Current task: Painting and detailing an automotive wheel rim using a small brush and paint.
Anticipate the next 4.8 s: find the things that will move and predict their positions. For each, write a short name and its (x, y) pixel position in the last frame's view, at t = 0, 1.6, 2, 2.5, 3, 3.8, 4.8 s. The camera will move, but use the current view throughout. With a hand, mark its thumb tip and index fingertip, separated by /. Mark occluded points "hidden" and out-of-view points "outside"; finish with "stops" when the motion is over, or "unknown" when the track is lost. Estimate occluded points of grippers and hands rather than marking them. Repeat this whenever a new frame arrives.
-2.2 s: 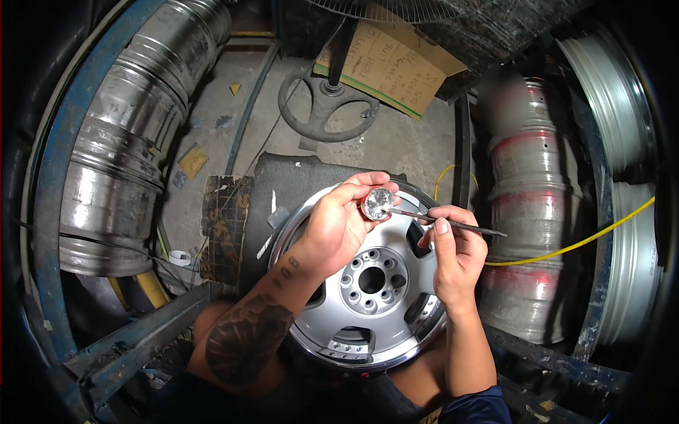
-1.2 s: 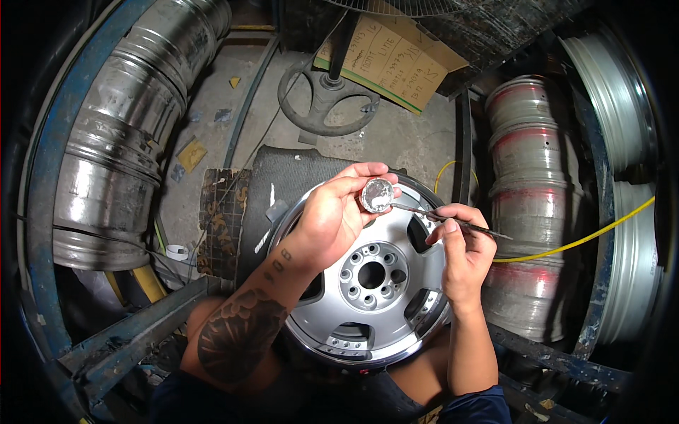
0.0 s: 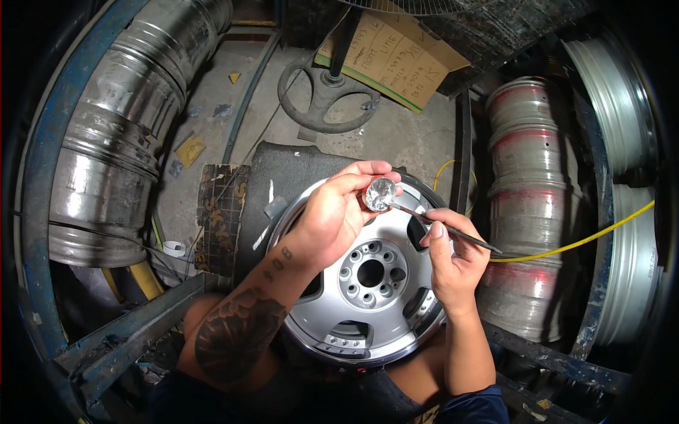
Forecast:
small red cap of silver paint: (380, 194) (382, 197) (382, 195) (381, 195) (382, 197) (365, 182) (350, 160)
thin black paintbrush: (446, 227) (450, 225) (450, 228) (451, 226) (451, 223) (451, 206) (394, 189)
left hand: (365, 176)/(385, 168) (365, 179)/(386, 169) (365, 179)/(386, 169) (366, 179)/(385, 169) (366, 180)/(385, 170) (348, 164)/(367, 155) (327, 144)/(347, 134)
right hand: (433, 228)/(431, 216) (448, 228)/(444, 215) (447, 232)/(441, 221) (446, 226)/(442, 215) (446, 224)/(441, 214) (466, 202)/(450, 200) (392, 189)/(389, 190)

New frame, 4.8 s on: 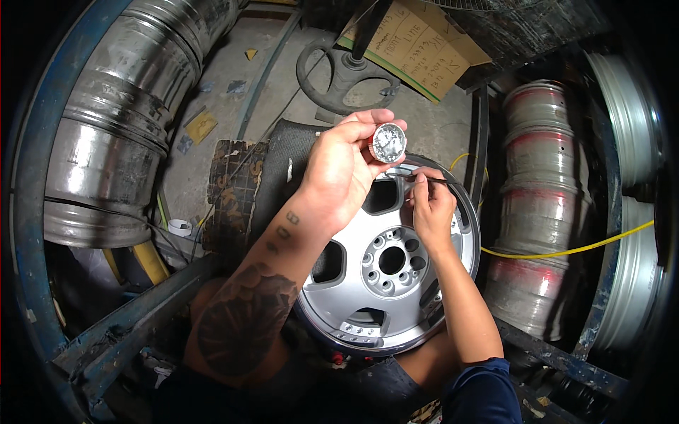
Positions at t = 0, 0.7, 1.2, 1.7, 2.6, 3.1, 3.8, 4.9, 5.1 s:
small red cap of silver paint: (388, 143) (393, 148) (387, 152) (383, 146) (376, 136) (381, 139) (384, 142) stops
thin black paintbrush: (420, 177) (420, 178) (495, 189) (462, 186) (435, 177) (426, 175) (421, 176) stops
right hand: (419, 177)/(415, 177) (414, 178)/(411, 177) (493, 183)/(479, 174) (455, 183)/(445, 173) (426, 173)/(419, 176) (418, 173)/(415, 175) (412, 176)/(412, 174) stops

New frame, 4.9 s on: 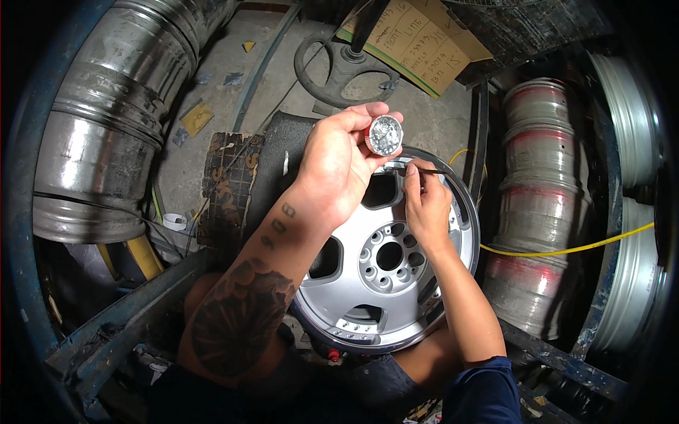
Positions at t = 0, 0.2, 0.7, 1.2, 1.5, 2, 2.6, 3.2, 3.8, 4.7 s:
thin black paintbrush: (420, 170) (420, 170) (470, 173) (461, 184) (457, 185) (443, 173) (425, 170) (421, 170) (419, 171) (465, 178)
left hand: (364, 113)/(381, 109) (362, 113)/(380, 111) (363, 118)/(380, 113) (370, 127)/(388, 120) unknown
right hand: (410, 171)/(411, 168) (410, 169)/(411, 168) (475, 167)/(460, 163) (456, 180)/(446, 169) (446, 180)/(438, 169) (436, 168)/(427, 170) (414, 169)/(412, 168) (412, 169)/(411, 167) (410, 171)/(411, 168) (456, 172)/(445, 163)

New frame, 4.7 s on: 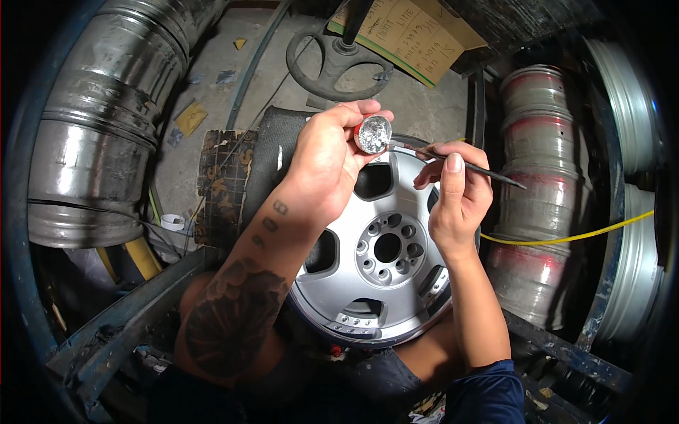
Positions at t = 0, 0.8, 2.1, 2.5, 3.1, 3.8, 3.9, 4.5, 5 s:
small red cap of silver paint: (372, 135) (356, 120) (361, 119) (361, 121) (362, 124) (361, 123) (356, 118) stops
thin black paintbrush: (459, 163) (455, 156) (393, 167) (391, 168) (446, 164) (451, 154) (458, 155) (403, 167) (395, 167)
left hand: (355, 112)/(372, 106) (339, 97)/(354, 95) (340, 95)/(356, 93) unknown
right hand: (450, 157)/(439, 149) (457, 149)/(440, 149) (377, 169)/(378, 163) (376, 170)/(376, 164) (445, 163)/(435, 149) (465, 155)/(446, 145) (479, 155)/(455, 149) (388, 165)/(386, 165) (380, 168)/(379, 165)

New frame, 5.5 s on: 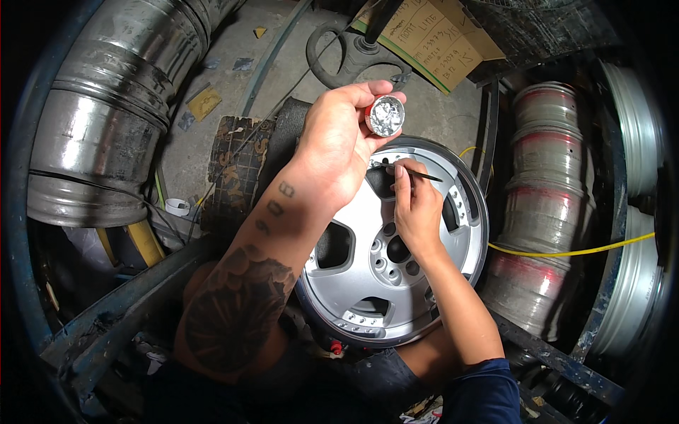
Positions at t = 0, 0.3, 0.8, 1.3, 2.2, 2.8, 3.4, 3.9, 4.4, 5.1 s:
small red cap of silver paint: (386, 116) (386, 115) (385, 116) (384, 132) (296, 257) (280, 260) (283, 256) (284, 268) stops
thin black paintbrush: (414, 172) (414, 173) (417, 170) (501, 182) (479, 294) (453, 288) (398, 252) (441, 247) (400, 216) (394, 208)
left hand: (369, 86)/(385, 88) (369, 87)/(383, 87) (368, 87)/(383, 87) (368, 114)/(389, 104) (263, 252)/(289, 220) (246, 249)/(272, 226) (253, 246)/(276, 224) (251, 254)/(277, 235) stops
right hand: (400, 171)/(398, 166) (400, 171)/(399, 166) (403, 169)/(401, 165) (515, 182)/(496, 170) (491, 297)/(468, 279) (467, 289)/(440, 274) (383, 254)/(384, 236) (425, 243)/(423, 248) (373, 233)/(393, 227) (383, 221)/(392, 216)

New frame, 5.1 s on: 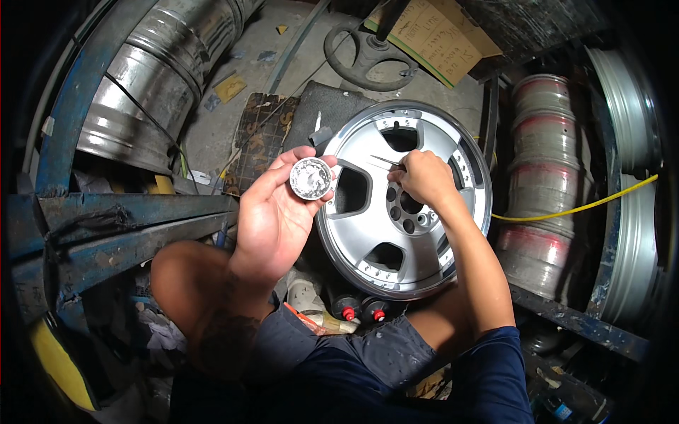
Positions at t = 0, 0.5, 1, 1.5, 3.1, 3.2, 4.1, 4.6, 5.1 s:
small red cap of silver paint: (311, 178) (313, 179) (314, 180) (315, 180) (312, 178) (310, 178) (319, 171) (324, 173) (331, 183)
thin black paintbrush: (404, 166) (403, 168) (402, 167) (401, 172) (390, 218) (388, 220) (382, 209) (472, 171) (426, 193)
right hand: (395, 177)/(403, 175) (394, 178)/(405, 178) (393, 177)/(403, 177) (393, 176)/(401, 176) (396, 214)/(391, 181) (395, 219)/(391, 185) (388, 210)/(399, 172) (470, 151)/(423, 150) (398, 191)/(397, 186)

